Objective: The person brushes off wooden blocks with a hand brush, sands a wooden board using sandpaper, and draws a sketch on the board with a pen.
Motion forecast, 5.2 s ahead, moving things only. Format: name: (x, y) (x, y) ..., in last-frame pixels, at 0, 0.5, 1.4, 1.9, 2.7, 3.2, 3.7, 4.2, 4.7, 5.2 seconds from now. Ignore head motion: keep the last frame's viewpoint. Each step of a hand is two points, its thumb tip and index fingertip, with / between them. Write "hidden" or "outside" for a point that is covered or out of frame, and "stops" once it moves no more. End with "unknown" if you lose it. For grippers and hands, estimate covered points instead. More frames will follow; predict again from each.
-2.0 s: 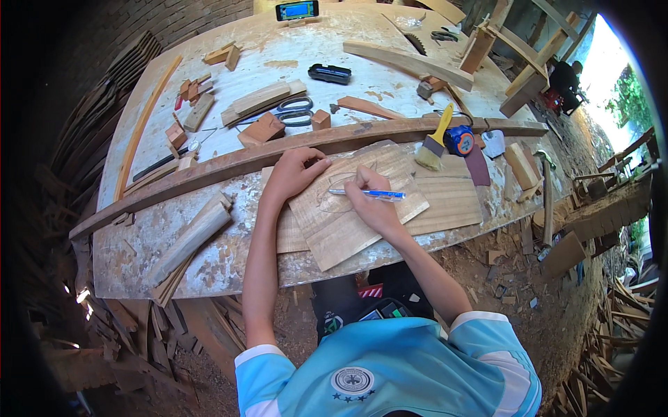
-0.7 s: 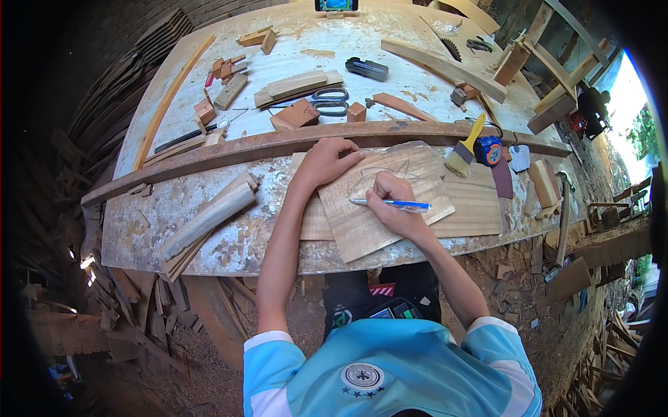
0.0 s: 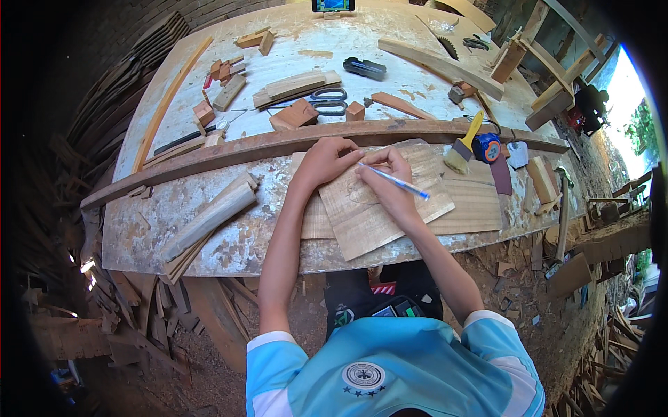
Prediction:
blue ballpoint pen: (395, 180) (401, 177) (398, 177) (399, 178) (396, 183) (395, 182) (410, 171) (397, 170) stops
right hand: (362, 165)/(370, 166) (366, 174)/(378, 181) (364, 176)/(376, 183) (362, 176)/(373, 183) (360, 184)/(373, 189) (356, 184)/(371, 190) (368, 161)/(379, 165) (360, 179)/(379, 180) stops

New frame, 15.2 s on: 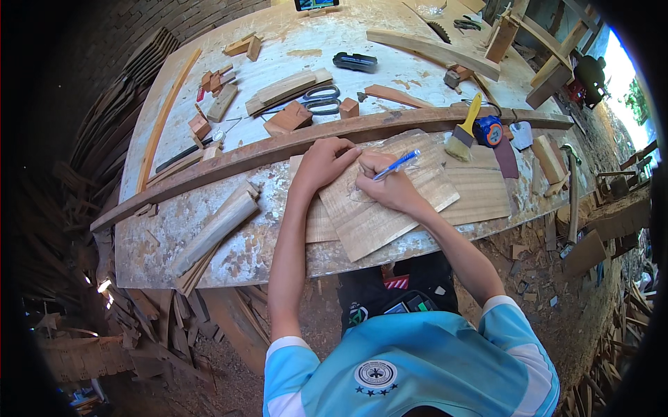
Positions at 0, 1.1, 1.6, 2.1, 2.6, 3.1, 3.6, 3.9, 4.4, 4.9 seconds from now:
blue ballpoint pen: (390, 168) (391, 166) (389, 167) (390, 167) (391, 168) (391, 165) (400, 180) (406, 188) (419, 213) (393, 152)
thin wooden board with sketch: (385, 196) (385, 196) (385, 196) (385, 196) (385, 196) (385, 196) (385, 196) (386, 194) (379, 190) (363, 164)
left hand: (355, 153)/(352, 149) (358, 150)/(353, 150) (359, 150)/(354, 150) (358, 151)/(353, 150) (359, 149)/(355, 150) (357, 150)/(354, 150) (358, 150)/(353, 148) (367, 162)/(354, 152) (356, 146)/(341, 154) (321, 134)/(298, 142)
right hand: (360, 178)/(375, 175) (358, 177)/(376, 174) (359, 180)/(375, 175) (358, 176)/(375, 175) (360, 178)/(377, 174) (357, 175)/(376, 174) (361, 181)/(381, 188) (368, 172)/(384, 187) (374, 187)/(386, 187) (353, 161)/(374, 167)

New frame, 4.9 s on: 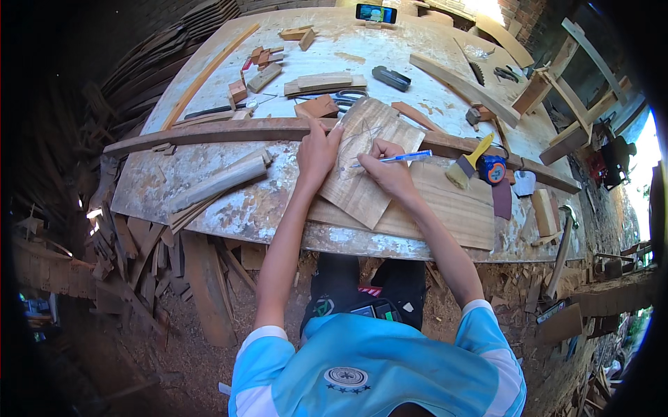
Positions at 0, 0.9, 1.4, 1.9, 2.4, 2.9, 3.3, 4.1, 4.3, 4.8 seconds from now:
blue ballpoint pen: (397, 158) (385, 166) stops
left hand: (340, 128)/(319, 130) (338, 126)/(323, 142) stops

